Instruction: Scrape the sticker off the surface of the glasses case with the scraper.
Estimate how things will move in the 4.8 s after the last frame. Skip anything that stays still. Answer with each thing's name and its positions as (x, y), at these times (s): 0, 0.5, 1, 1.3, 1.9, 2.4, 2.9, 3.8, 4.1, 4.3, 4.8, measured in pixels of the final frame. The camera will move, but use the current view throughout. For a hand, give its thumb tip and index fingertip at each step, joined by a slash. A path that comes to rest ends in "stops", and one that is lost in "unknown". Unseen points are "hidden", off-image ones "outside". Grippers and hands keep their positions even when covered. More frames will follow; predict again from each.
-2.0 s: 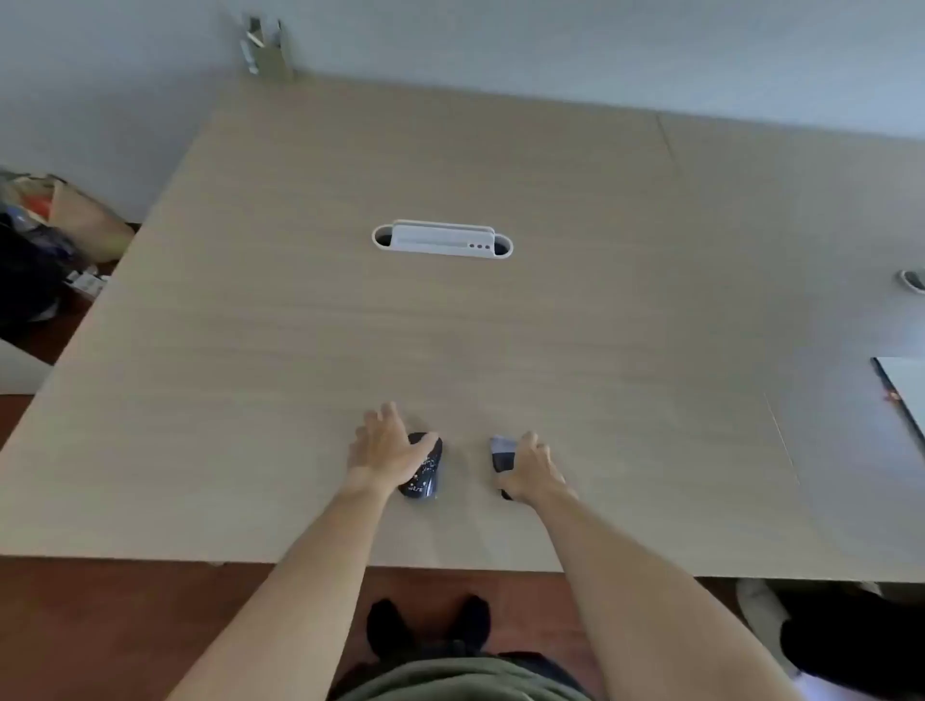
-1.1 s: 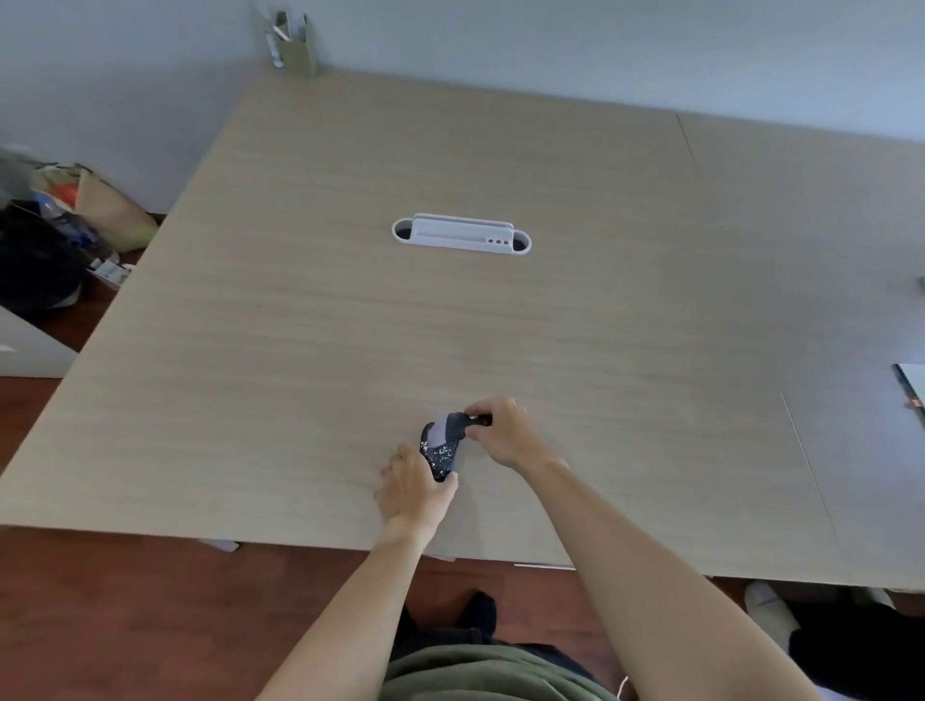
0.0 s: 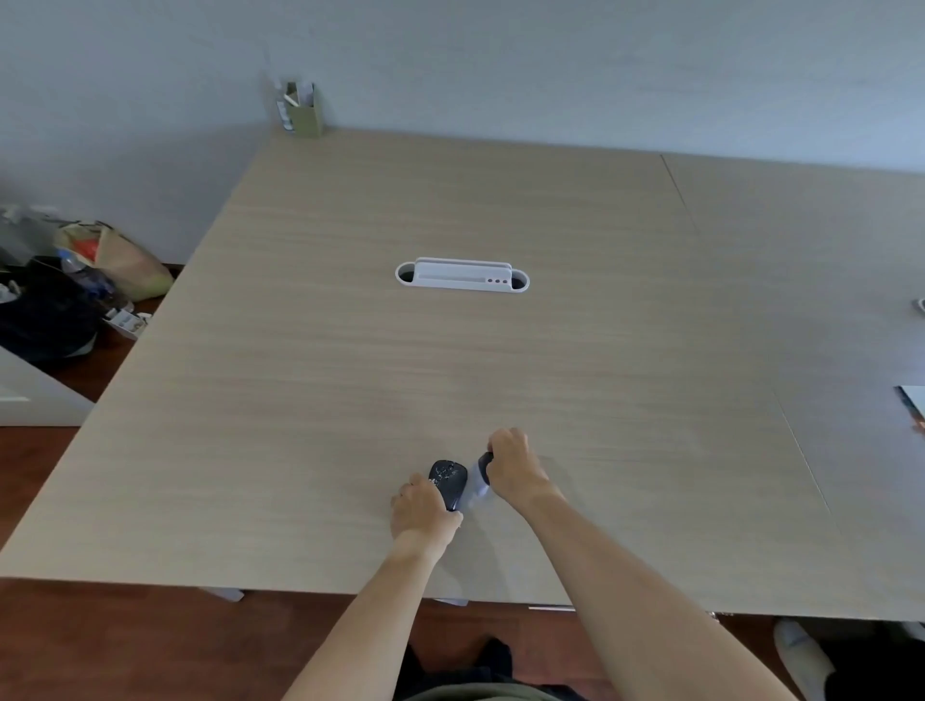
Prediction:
small black brush-like scraper with pale tip: (487, 468) (472, 463) (481, 469) (474, 472) (471, 461) (495, 472) (457, 463) (473, 460) (483, 466) (465, 468) (495, 476)
left hand: (458, 514)/(422, 490) (459, 514)/(421, 487) (457, 519)/(421, 489) (452, 519)/(421, 486) (441, 517)/(423, 482) (435, 512)/(424, 479) (429, 505)/(428, 472) (429, 513)/(433, 468) (427, 510)/(433, 465) (422, 508)/(436, 464) (417, 500)/(434, 460)
right hand: (506, 467)/(502, 467) (500, 467)/(481, 464) (504, 467)/(495, 474) (497, 472)/(480, 473) (498, 468)/(483, 463) (514, 476)/(504, 477) (482, 467)/(464, 460) (496, 470)/(489, 473) (503, 470)/(500, 470) (494, 473)/(478, 472) (515, 481)/(506, 485)

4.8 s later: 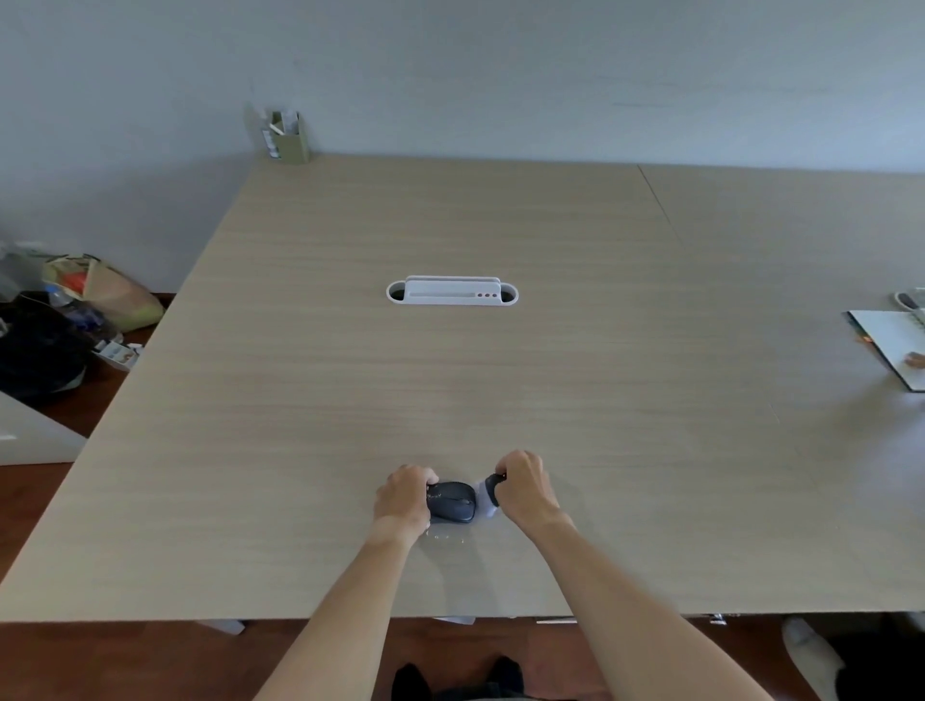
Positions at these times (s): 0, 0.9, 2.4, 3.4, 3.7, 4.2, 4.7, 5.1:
small black brush-like scraper with pale tip: (494, 489) (469, 480) (464, 472) (457, 460) (470, 459) (485, 465) (472, 476) (483, 479)
left hand: (418, 518)/(433, 477) (460, 505)/(445, 485) (471, 516)/(422, 460) (457, 530)/(434, 490) (454, 533)/(424, 469) (448, 535)/(427, 464) (445, 531)/(438, 484) (445, 532)/(437, 486)
right hand: (515, 493)/(506, 498) (499, 486)/(483, 487) (491, 484)/(484, 486) (484, 472)/(480, 476) (491, 465)/(488, 472) (505, 470)/(500, 473) (500, 477)/(479, 467) (506, 490)/(490, 485)

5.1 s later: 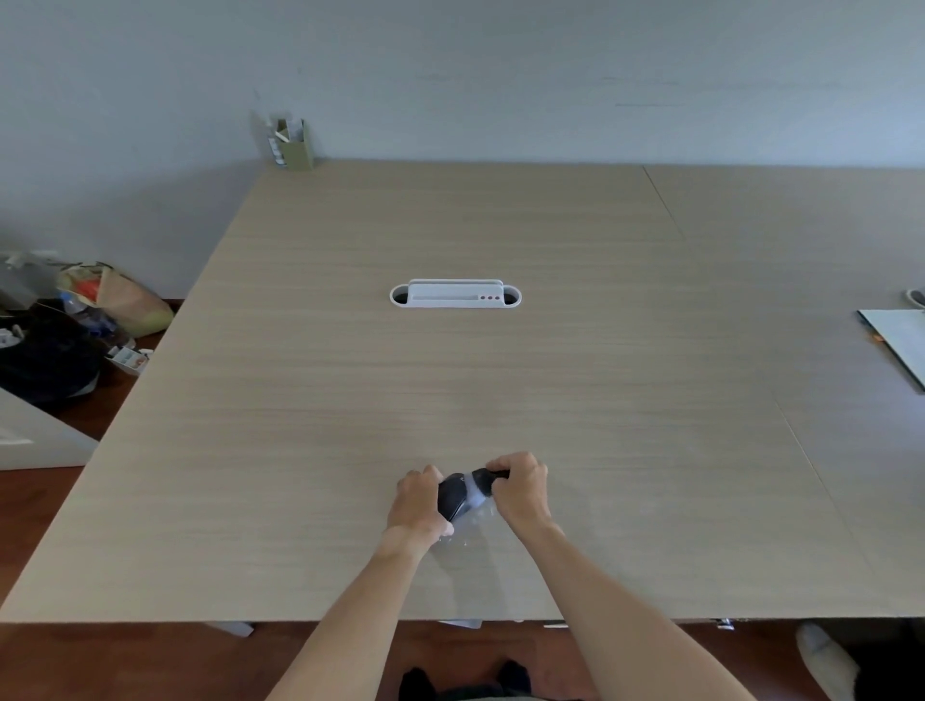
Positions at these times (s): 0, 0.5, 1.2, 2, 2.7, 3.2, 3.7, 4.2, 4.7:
small black brush-like scraper with pale tip: (484, 481) (485, 481) (475, 480) (495, 482) (491, 484) (472, 489) (459, 481) (477, 474) (468, 490)
left hand: (448, 534)/(440, 489) (447, 533)/(438, 490) (435, 506)/(443, 479) (426, 500)/(442, 491) (474, 526)/(448, 479) (468, 526)/(446, 471) (457, 542)/(440, 453) (455, 541)/(438, 450) (468, 529)/(431, 454)
right hand: (507, 492)/(492, 487) (506, 495)/(490, 491) (499, 485)/(482, 480) (515, 493)/(509, 496) (512, 496)/(503, 497) (501, 498)/(498, 501) (485, 484)/(468, 483) (499, 484)/(490, 490) (495, 487)/(478, 482)

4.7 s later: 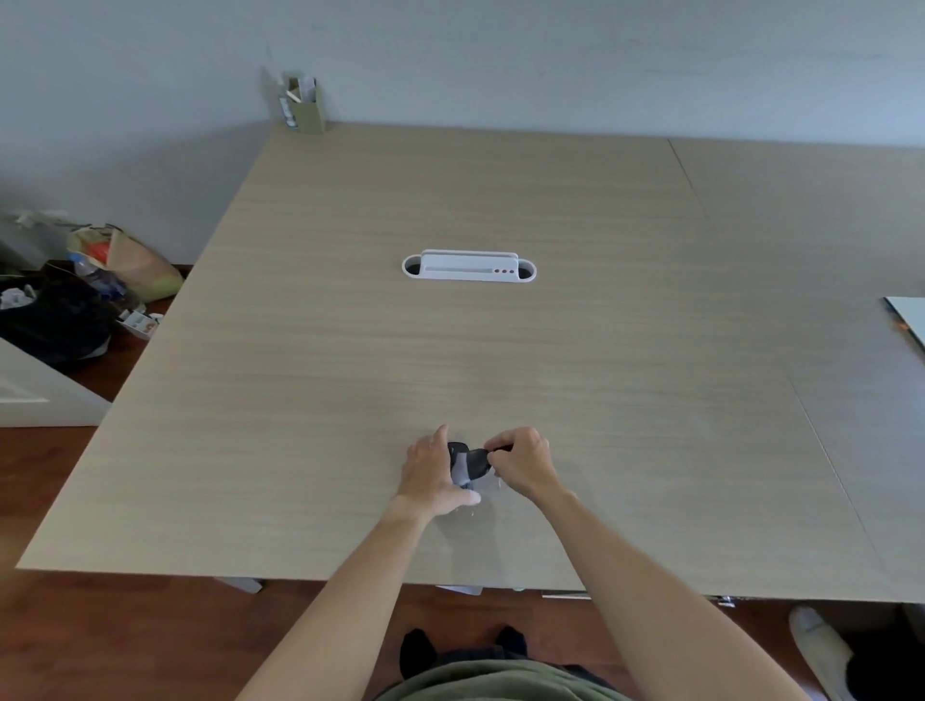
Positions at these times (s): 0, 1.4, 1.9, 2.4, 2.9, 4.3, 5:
small black brush-like scraper with pale tip: (478, 463) (472, 458) (496, 434) (492, 443) (479, 449) (489, 471) (469, 445)
left hand: (476, 500)/(441, 426) (473, 498)/(434, 433) (469, 501)/(432, 430) (470, 503)/(433, 438) (478, 491)/(442, 456) (458, 467)/(449, 450) (474, 484)/(454, 478)
right hand: (505, 460)/(488, 455) (500, 464)/(481, 460) (515, 444)/(510, 452) (512, 454)/(511, 464) (506, 455)/(497, 464) (511, 473)/(496, 461) (493, 445)/(478, 450)

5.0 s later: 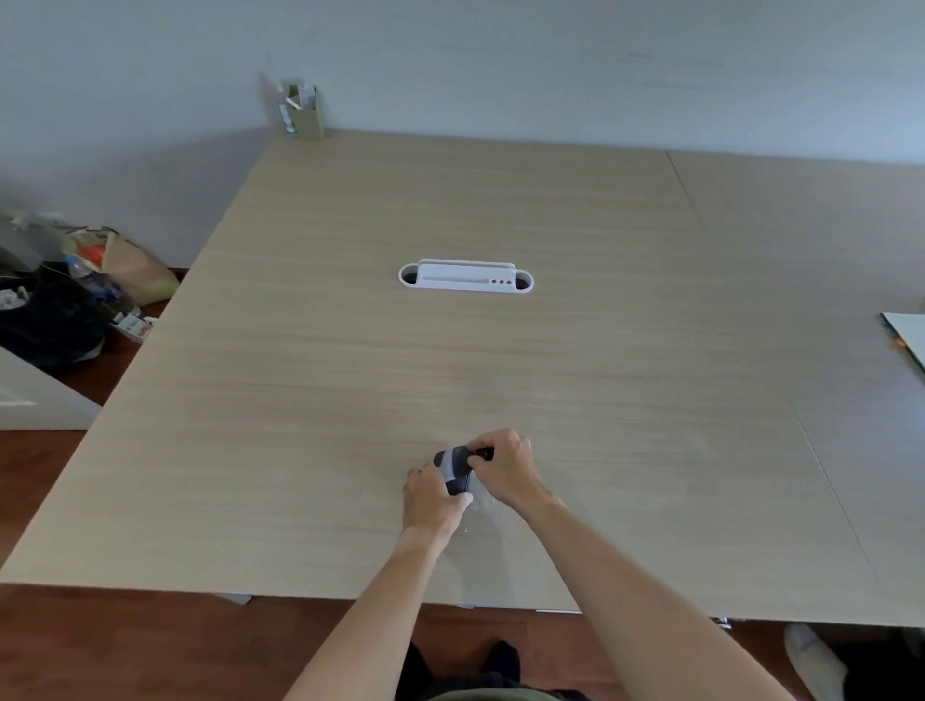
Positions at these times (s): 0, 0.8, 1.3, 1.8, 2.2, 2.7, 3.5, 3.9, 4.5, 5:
small black brush-like scraper with pale tip: (462, 460) (475, 433) (465, 457) (478, 436) (478, 456) (496, 459) (483, 496) (478, 494) (462, 500) (485, 476)
left hand: (467, 499)/(447, 493) (469, 501)/(445, 499) (467, 499)/(437, 484) (466, 503)/(437, 481) (465, 504)/(442, 472) (425, 500)/(460, 452) (428, 485)/(461, 451) (421, 484)/(447, 451) (422, 493)/(427, 473) (434, 501)/(425, 473)
right hand: (487, 461)/(471, 465) (496, 454)/(486, 456) (496, 467)/(475, 468) (501, 454)/(478, 457) (507, 460)/(487, 461) (521, 474)/(499, 472) (515, 504)/(493, 496) (507, 507)/(487, 499) (489, 508)/(467, 495) (510, 495)/(495, 495)

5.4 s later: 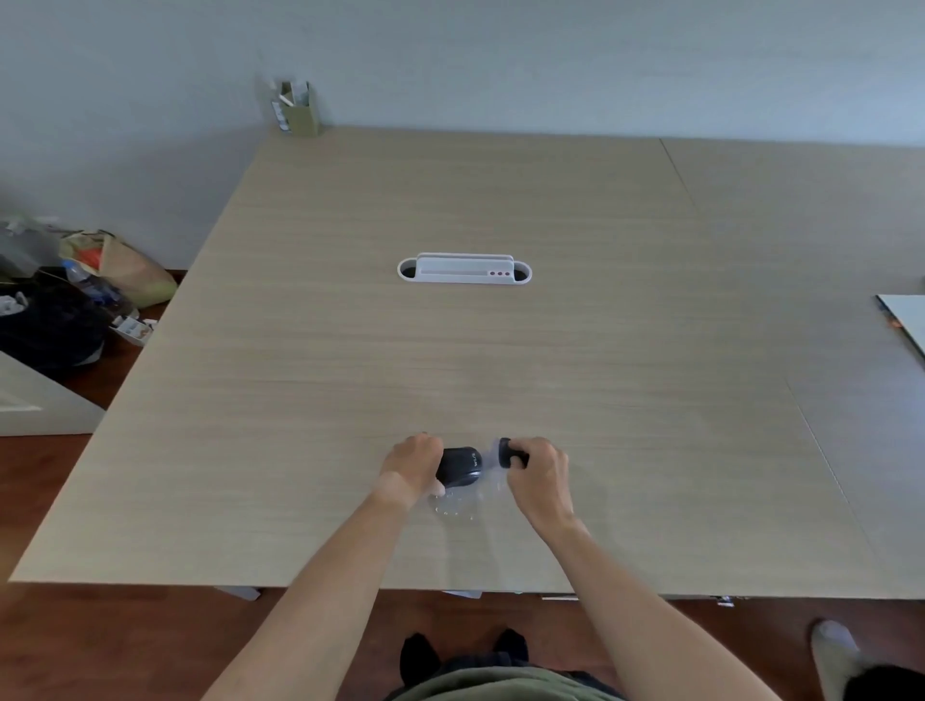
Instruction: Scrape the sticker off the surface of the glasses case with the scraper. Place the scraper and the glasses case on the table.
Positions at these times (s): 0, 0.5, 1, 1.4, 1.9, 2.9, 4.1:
small black brush-like scraper with pale tip: (506, 454) (489, 457) (482, 457) (489, 439) (475, 431) (486, 435) (524, 462)
left hand: (436, 491)/(429, 462) (438, 480)/(455, 448) (477, 486)/(450, 451) (473, 505)/(445, 428) (474, 512)/(449, 445) (486, 503)/(449, 457) (470, 512)/(464, 445)
right hand: (526, 466)/(509, 460) (508, 461)/(498, 458) (503, 462)/(491, 459) (509, 444)/(500, 446) (496, 435)/(489, 442) (488, 435)/(501, 454) (524, 475)/(522, 480)

